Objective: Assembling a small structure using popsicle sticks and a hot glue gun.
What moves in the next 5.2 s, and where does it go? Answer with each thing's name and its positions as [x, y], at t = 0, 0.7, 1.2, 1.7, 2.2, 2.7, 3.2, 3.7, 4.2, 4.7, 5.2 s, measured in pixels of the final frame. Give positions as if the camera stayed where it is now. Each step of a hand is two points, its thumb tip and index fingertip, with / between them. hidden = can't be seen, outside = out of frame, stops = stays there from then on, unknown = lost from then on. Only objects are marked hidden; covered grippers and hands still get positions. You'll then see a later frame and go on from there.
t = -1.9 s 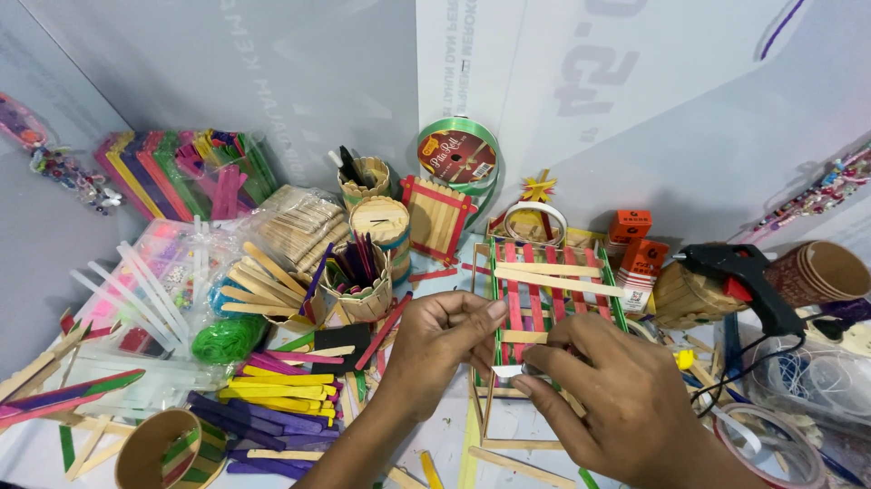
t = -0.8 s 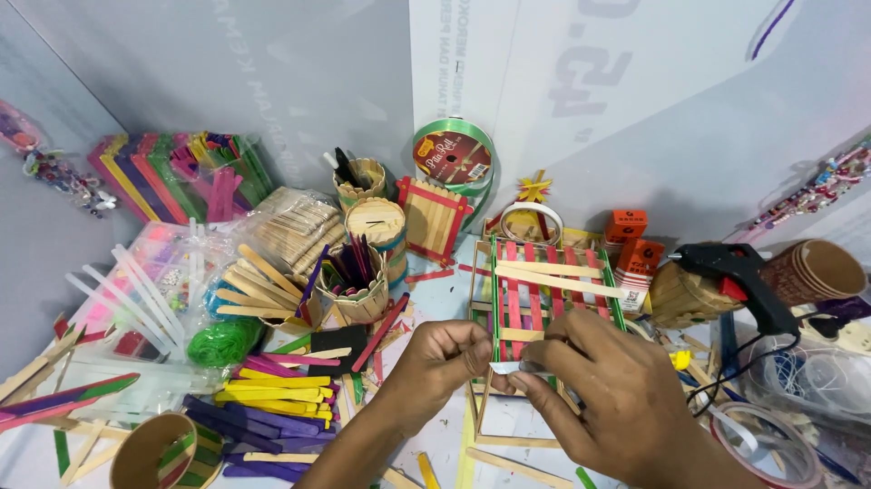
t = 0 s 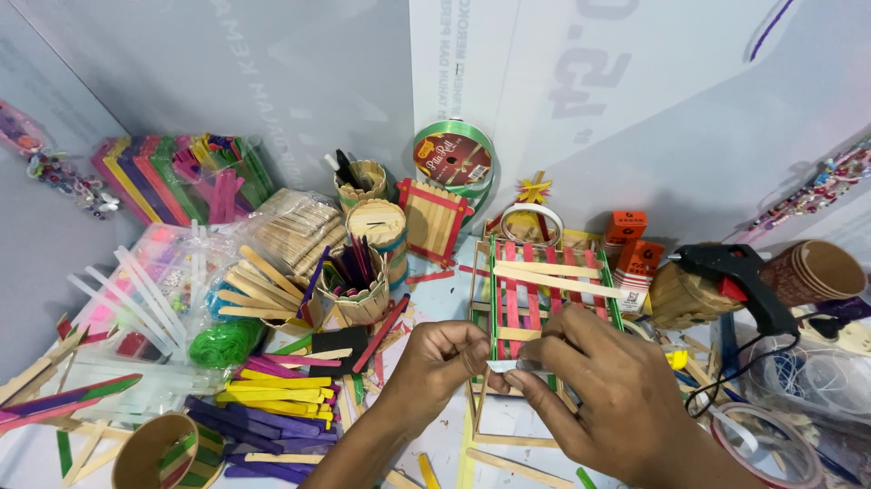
red and green popsicle stick structure: [546, 322] [546, 321] [543, 321] [544, 324] [546, 321] [546, 322] [543, 323] [549, 327] [556, 335] [562, 351] [562, 356]
plain wooden popsicle stick: [557, 281] [557, 281] [557, 281] [557, 281] [557, 281] [557, 281] [557, 281] [553, 280] [592, 245] [560, 260] [541, 271]
thin metal cutter blade: [516, 365] [513, 363] [523, 368] [536, 369] [585, 347] [583, 343] [575, 337] [588, 308] [600, 282] [610, 259] [590, 267]
left hand: [495, 343]/[494, 366] [491, 341]/[495, 360] [484, 332]/[493, 367] [504, 352]/[508, 369] [501, 311]/[502, 322] [498, 311]/[494, 323] [499, 312]/[493, 324] [517, 335]/[513, 347] [524, 354]/[508, 364] [527, 365]/[514, 372] [523, 364]/[505, 376]
right hand: [512, 373]/[529, 362] [511, 373]/[526, 360] [526, 377]/[534, 362] [540, 378]/[549, 361] [573, 359]/[574, 335] [566, 354]/[570, 332] [565, 349]/[559, 324] [572, 300]/[551, 270] [610, 270]/[598, 243] [574, 275]/[557, 257] [558, 283]/[544, 274]

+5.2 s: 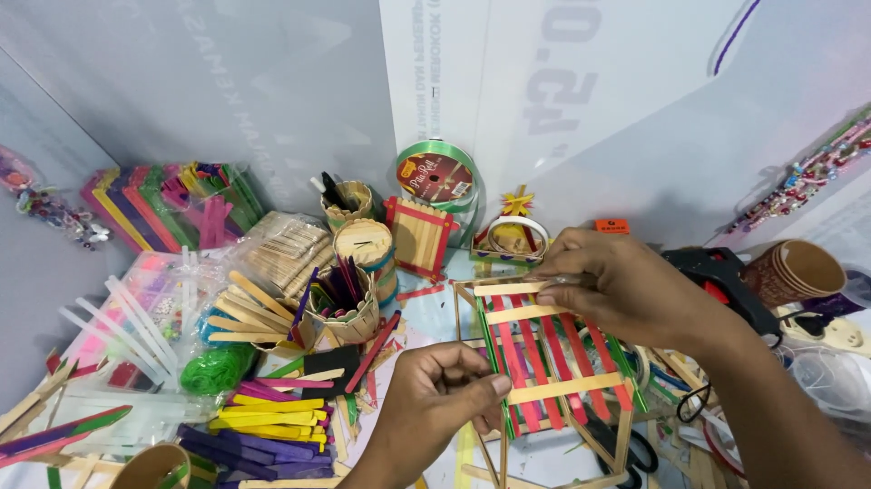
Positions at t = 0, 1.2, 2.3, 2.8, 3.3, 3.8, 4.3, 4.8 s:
red and green popsicle stick structure: [547, 369] [545, 359] [549, 358] [550, 364] [545, 372] [550, 389] [549, 391] [545, 394]
plain wooden popsicle stick: [523, 287] [532, 279] [531, 281] [530, 285] [538, 308] [546, 343] [548, 353] [553, 361]
thin metal cutter blade: [572, 280] [624, 260] [619, 253] [617, 255] [652, 279] [664, 295] [666, 307] [677, 314]
left hand: [509, 380]/[493, 392] [475, 283]/[477, 275] [477, 292]/[476, 283] [474, 292]/[482, 296] [474, 319]/[480, 306] [480, 359]/[486, 340] [486, 373]/[489, 350] [484, 376]/[484, 360]
right hand: [540, 297]/[527, 289] [588, 274]/[569, 267] [581, 269]/[561, 264] [577, 271]/[600, 293] [606, 290]/[584, 295] [617, 320]/[592, 318] [616, 329]/[598, 330] [624, 334]/[600, 333]

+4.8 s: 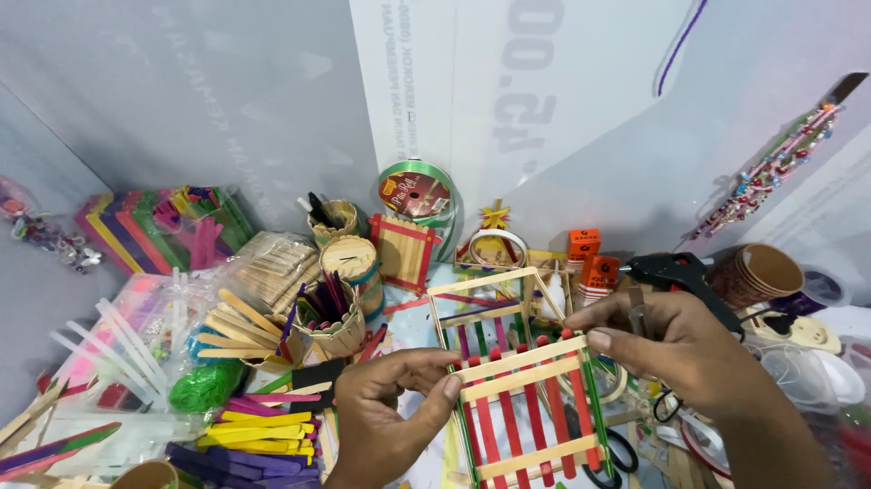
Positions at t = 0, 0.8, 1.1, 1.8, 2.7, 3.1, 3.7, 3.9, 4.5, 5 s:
red and green popsicle stick structure: [517, 391] [524, 392] [525, 394] [523, 385] [527, 384] [529, 383] [522, 377] [524, 376] [529, 402] [526, 406]
plain wooden popsicle stick: [523, 359] [515, 365] [516, 365] [522, 351] [525, 352] [522, 352] [506, 339] [505, 337] [516, 329] [506, 330]
thin metal cutter blade: [637, 311] [614, 316] [614, 314] [625, 294] [649, 302] [603, 322] [619, 317] [624, 316] [639, 312] [611, 317]
left hand: [457, 374]/[459, 360] [464, 376]/[466, 354] [463, 378]/[475, 357] [462, 373]/[469, 351] [467, 372]/[473, 349] [473, 369]/[477, 349] [455, 358]/[474, 336] [468, 356]/[476, 338] [452, 334]/[463, 333] [453, 330]/[461, 337]
right hand: [591, 332]/[570, 333] [572, 340]/[554, 341] [573, 335]/[555, 343] [587, 311]/[554, 314] [588, 326]/[575, 318] [577, 337]/[565, 305] [556, 338]/[534, 307] [554, 331]/[534, 306] [580, 324]/[558, 309] [565, 325]/[546, 319]

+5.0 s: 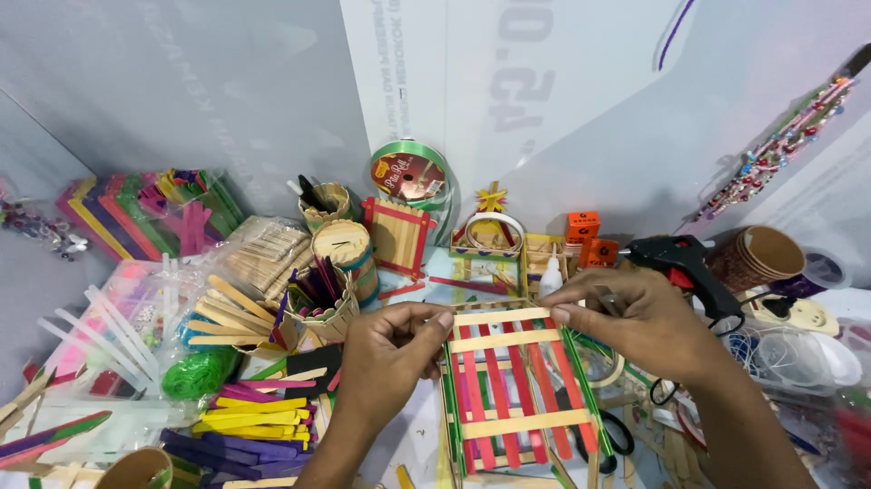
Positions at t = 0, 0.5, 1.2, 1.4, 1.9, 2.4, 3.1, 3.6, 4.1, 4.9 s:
plain wooden popsicle stick: [501, 316] [499, 315] [497, 317] [498, 316] [504, 315] [505, 316] [506, 316] [505, 315] [504, 315] [506, 372]
thin metal cutter blade: [608, 302] [610, 301] [611, 298] [611, 298] [610, 294] [613, 284] [611, 284] [610, 284] [608, 286] [649, 334]
left hand: [446, 316]/[455, 323] [439, 322]/[446, 308] [435, 316]/[445, 311] [436, 316]/[445, 310] [442, 318]/[447, 310] [443, 320]/[448, 309] [443, 323]/[448, 316] [446, 324]/[446, 313] [445, 324]/[457, 317] [438, 377]/[447, 357]
right hand: [561, 311]/[541, 305] [562, 309]/[542, 305] [561, 311]/[543, 304] [561, 310]/[545, 305] [566, 309]/[545, 303] [564, 304]/[547, 303] [566, 303]/[549, 310] [564, 302]/[543, 305] [553, 304]/[609, 339] [581, 361]/[556, 350]

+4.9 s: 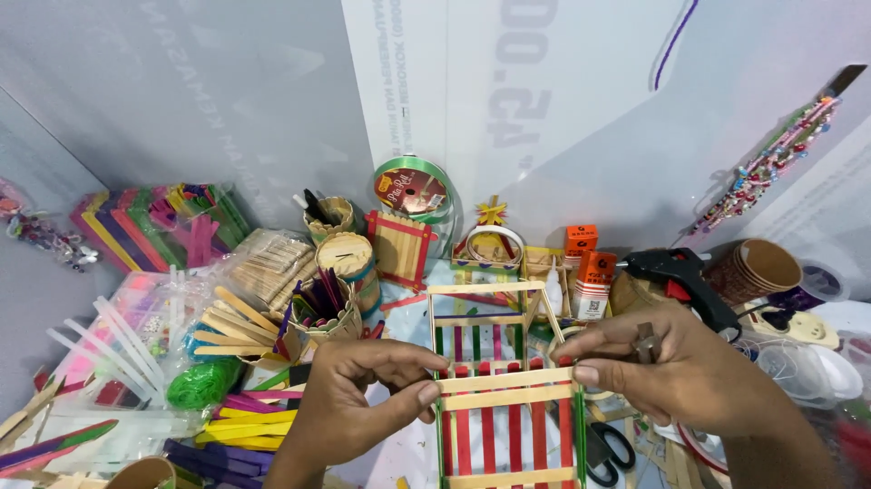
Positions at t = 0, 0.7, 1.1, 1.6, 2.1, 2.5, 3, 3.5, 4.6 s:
red and green popsicle stick structure: [506, 405] [506, 401] [507, 401] [513, 396] [516, 386] stops
plain wooden popsicle stick: [505, 380] [506, 380] [503, 356] [496, 320] [497, 311] [500, 313] [500, 313] [500, 313] [500, 278]
black hot glue gun: [680, 274] [680, 274] [680, 274] [680, 274] [680, 274] [680, 274] [680, 274] [680, 274] [700, 244]
thin metal cutter blade: [645, 344] [645, 343] [634, 321] [604, 290] [603, 286] [616, 280] hidden hidden hidden
left hand: [438, 383]/[446, 365] [438, 385]/[446, 365] [434, 360]/[446, 345] [436, 326]/[448, 319] [439, 320]/[446, 308] [424, 315]/[433, 299] [419, 310]/[428, 294] [439, 298]/[448, 283] [498, 294]/[488, 287]
right hand: [579, 370]/[555, 359] [578, 367]/[551, 361] [571, 344]/[546, 344] [550, 307]/[600, 347] [552, 302]/[536, 301] [565, 284]/[565, 325] [581, 324]/[576, 323] [647, 300]/[651, 289] [712, 259]/[694, 283]

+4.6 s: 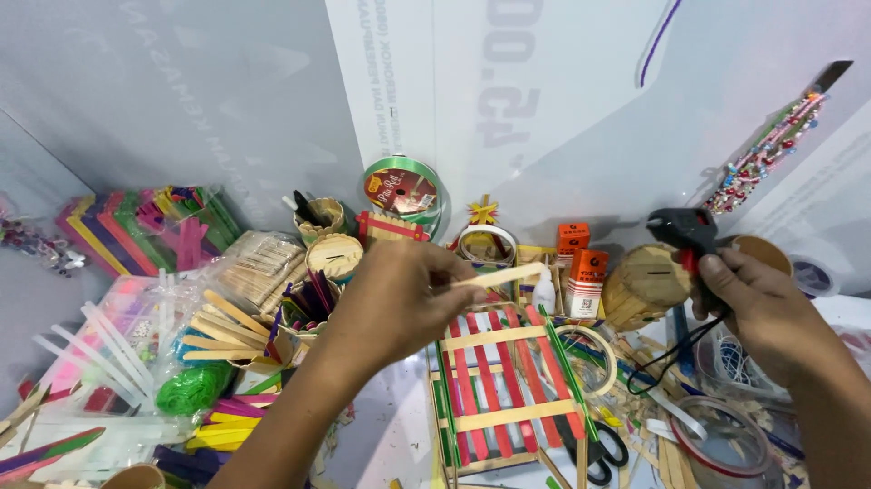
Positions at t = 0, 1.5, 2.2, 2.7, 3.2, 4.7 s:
plain wooden popsicle stick: [491, 278] [400, 285] stops
black hot glue gun: [691, 242] [456, 278] [451, 280] [450, 277] [453, 272] [613, 281]
left hand: [488, 295]/[479, 287] [394, 303]/[403, 306] [395, 303]/[402, 307] [397, 303]/[403, 308] [397, 303]/[402, 308] [401, 303]/[407, 315]
right hand: [704, 257]/[686, 281] [498, 299]/[507, 322] [497, 304]/[515, 330] [493, 298]/[511, 323] [507, 285]/[504, 323] [621, 296]/[625, 324]

